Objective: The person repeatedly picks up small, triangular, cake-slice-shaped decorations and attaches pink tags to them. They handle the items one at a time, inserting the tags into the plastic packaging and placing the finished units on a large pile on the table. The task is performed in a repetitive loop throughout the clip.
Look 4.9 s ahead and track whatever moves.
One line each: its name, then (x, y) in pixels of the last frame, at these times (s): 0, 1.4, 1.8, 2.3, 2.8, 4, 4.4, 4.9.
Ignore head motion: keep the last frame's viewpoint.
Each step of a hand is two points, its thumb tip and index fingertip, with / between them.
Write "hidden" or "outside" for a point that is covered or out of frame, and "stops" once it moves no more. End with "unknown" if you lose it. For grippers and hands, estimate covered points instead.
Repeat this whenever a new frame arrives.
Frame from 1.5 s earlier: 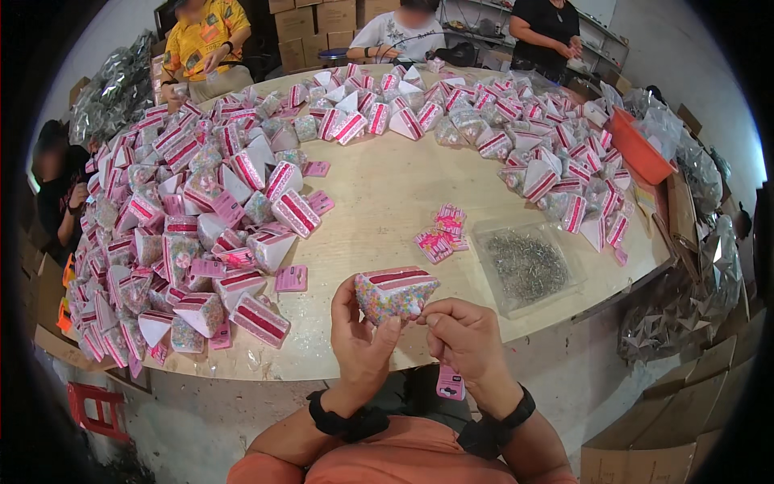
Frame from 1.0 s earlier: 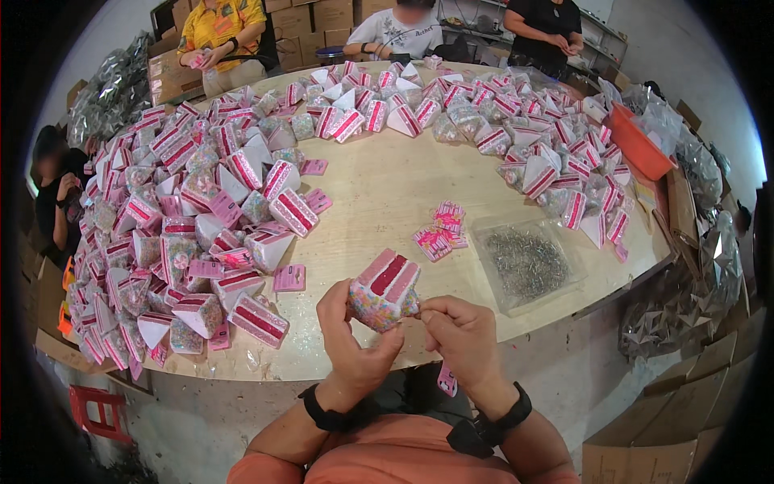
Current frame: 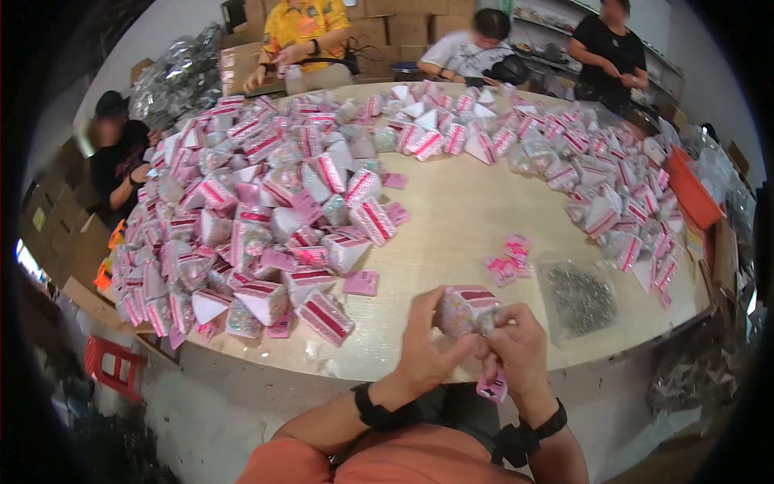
pink paper tag: hidden hidden hidden (521, 252) (495, 277) (492, 309) (469, 297) (491, 314)
pink paper tag: hidden hidden hidden hidden (509, 266) hidden (471, 311) (515, 307)
small metal pin: hidden hidden hidden hidden hidden hidden (507, 298) (534, 318)
left hand: (472, 339)/(444, 289) (473, 349)/(475, 321) (514, 277)/(517, 245) (523, 271)/(515, 242) (505, 251)/(509, 264) (481, 302)/(486, 291) (464, 288)/(468, 280) (484, 304)/(480, 299)
right hand: (490, 330)/(497, 324) (570, 303)/(572, 297) (570, 296)/(570, 297) (588, 280)/(589, 281) (589, 276)/(589, 281) (522, 302)/(522, 301) (515, 293)/(513, 296) (545, 310)/(545, 309)

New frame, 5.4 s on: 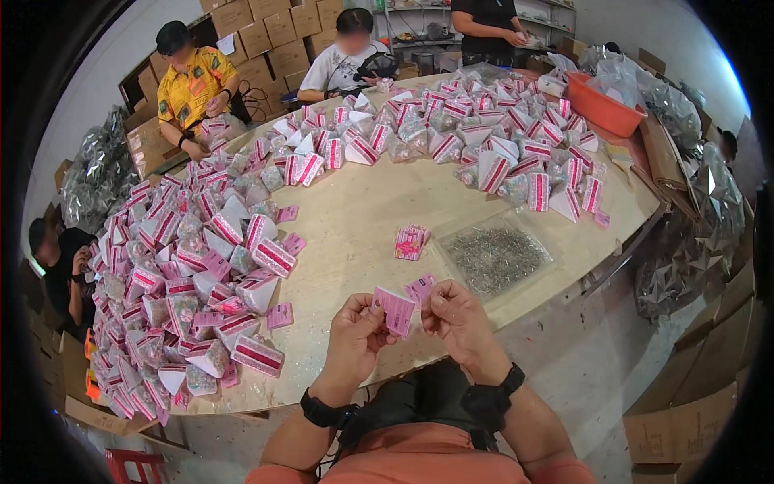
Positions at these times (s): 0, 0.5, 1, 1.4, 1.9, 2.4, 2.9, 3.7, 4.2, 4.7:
pink paper tag: (393, 311) (400, 312) (426, 335) (430, 362) (469, 391) hidden hidden hidden hidden hidden
cake-slice ornament with sprinkles: (492, 172) (492, 172) (492, 172) (492, 172) (492, 172) (492, 172) (493, 171) (475, 207) (451, 180) (401, 245)
small metal pin: (428, 300) (424, 304) (418, 314) (419, 319) (445, 345) (481, 327) (509, 311) hidden hidden (473, 305)
left hand: (378, 305)/(380, 302) (383, 307)/(383, 305) (415, 323)/(410, 312) (416, 327)/(410, 320) (437, 376)/(441, 351) (493, 330)/(473, 346) (496, 168)/(483, 161) (484, 175)/(465, 165) (447, 159)/(447, 162) (385, 254)/(394, 237)
right hand: (433, 297)/(432, 299) (432, 302)/(429, 303) (432, 304)/(429, 302) (425, 312)/(422, 319) (447, 352)/(447, 359) (486, 344)/(491, 331) (512, 318)/(508, 314) (502, 325)/(498, 320) (505, 333)/(501, 327) (480, 317)/(472, 305)

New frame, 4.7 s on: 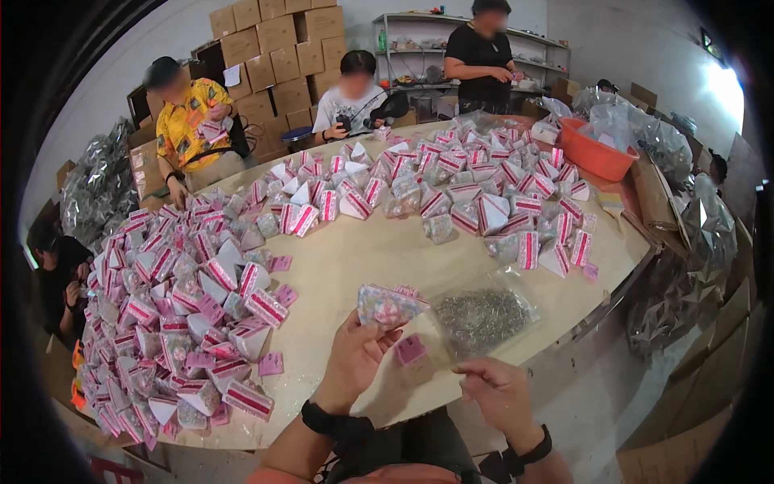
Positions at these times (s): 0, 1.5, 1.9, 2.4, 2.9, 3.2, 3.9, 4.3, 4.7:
pink paper tag: hidden (429, 442) (429, 435) (430, 427) (430, 420) (430, 418) (429, 416) (423, 404) (415, 389)
cake-slice ornament with sprinkles: (389, 306) (372, 342) (363, 342) (370, 342) (370, 341) (370, 341) (359, 343) (352, 334) (366, 338)
small metal pin: (456, 369) (385, 363) (385, 358) (386, 361) (387, 361) (386, 362) (387, 359) hidden hidden
left hand: (373, 320)/(383, 301) (374, 368)/(343, 327) (372, 367)/(334, 327) (374, 366)/(344, 328) (375, 365)/(342, 328) (375, 368)/(340, 328) (371, 366)/(331, 327) (362, 358)/(327, 322) (375, 359)/(352, 326)
right hand: (461, 380)/(455, 369) (395, 371)/(392, 359) (395, 366)/(397, 363) (397, 362)/(391, 358) (401, 362)/(393, 360) (401, 363)/(391, 363) (398, 361)/(392, 363) (393, 350)/(391, 347) (392, 352)/(392, 335)

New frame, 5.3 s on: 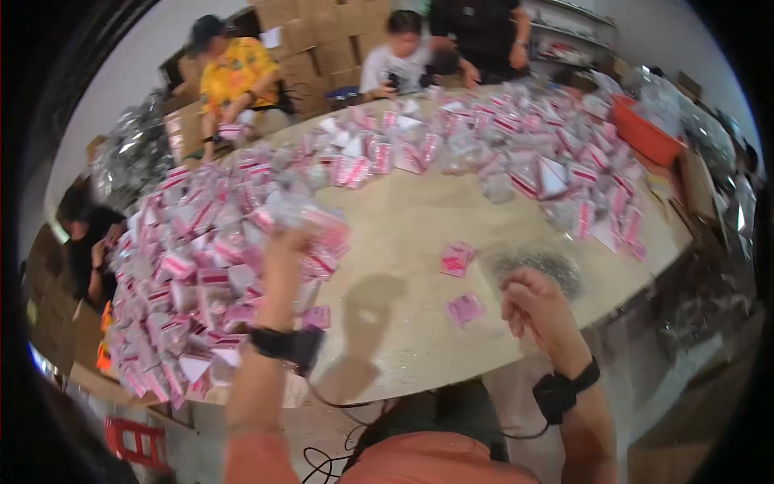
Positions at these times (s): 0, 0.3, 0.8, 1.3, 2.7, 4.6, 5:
pink paper tag: (464, 310) (464, 310) (473, 301) (479, 284) (523, 265) (616, 393) (601, 374)
small metal pin: hidden hidden hidden hidden (539, 286) (590, 344) (600, 344)
left hand: (308, 251)/(305, 235) (295, 238)/(277, 214) (458, 315)/(461, 291) (466, 282)/(470, 284) (506, 271)/(511, 265) (585, 351)/(590, 338) (607, 339)/(591, 347)
right hand: (512, 291)/(504, 289) (523, 285)/(520, 278) (525, 278)/(523, 271) (531, 276)/(530, 274) (541, 288)/(545, 287) (597, 345)/(592, 349) (595, 350)/(601, 342)

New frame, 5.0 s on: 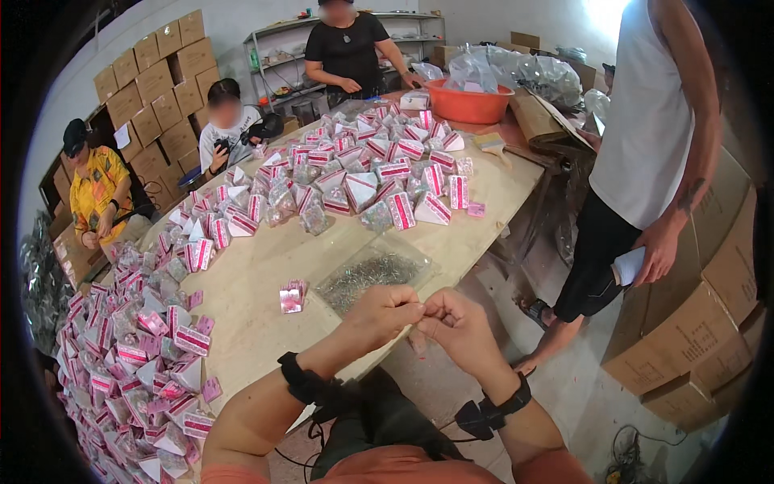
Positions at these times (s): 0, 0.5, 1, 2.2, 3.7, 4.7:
pink paper tag: (418, 342) (427, 325) (489, 367) hidden hidden hidden
cake-slice ornament with sprinkles: (377, 217) (377, 217) (382, 218) (324, 298) (273, 319) (267, 325)
small metal pin: (422, 315) (445, 302) hidden (372, 324) (281, 326) (279, 333)
left hand: (424, 307)/(413, 321) (421, 262)/(410, 266) (373, 216)/(390, 203) (318, 318)/(314, 294) (276, 341)/(264, 319) (274, 348)/(257, 324)
right hand: (421, 322)/(423, 312) (448, 308)/(446, 304) (476, 334)/(474, 334) (383, 336)/(377, 324) (290, 329)/(284, 321) (288, 336)/(282, 330)

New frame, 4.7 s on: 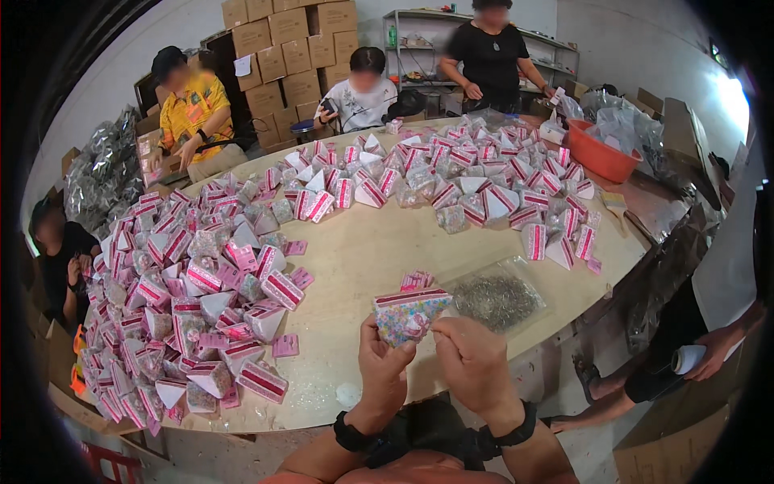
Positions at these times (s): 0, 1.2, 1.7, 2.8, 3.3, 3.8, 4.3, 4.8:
cake-slice ornament with sprinkles: (410, 316) (411, 323) (414, 324) (394, 326) (384, 309) (384, 309) (386, 308) (390, 317)
small metal pin: (432, 330) (442, 336) (440, 333) (432, 366) (426, 373) (422, 379) (423, 376) (425, 372)
left hand: (412, 342)/(390, 309) (427, 352)/(388, 316) (427, 346)/(394, 318) (390, 340)/(371, 323) (437, 384)/(434, 370) (421, 381)/(418, 381) (385, 325)/(373, 312) (393, 335)/(377, 299)
right hand: (441, 336)/(437, 329) (452, 348)/(449, 341) (449, 341)/(447, 329) (445, 369)/(436, 361) (435, 384)/(425, 369) (429, 383)/(427, 373) (428, 381)/(428, 368) (431, 376)/(428, 369)

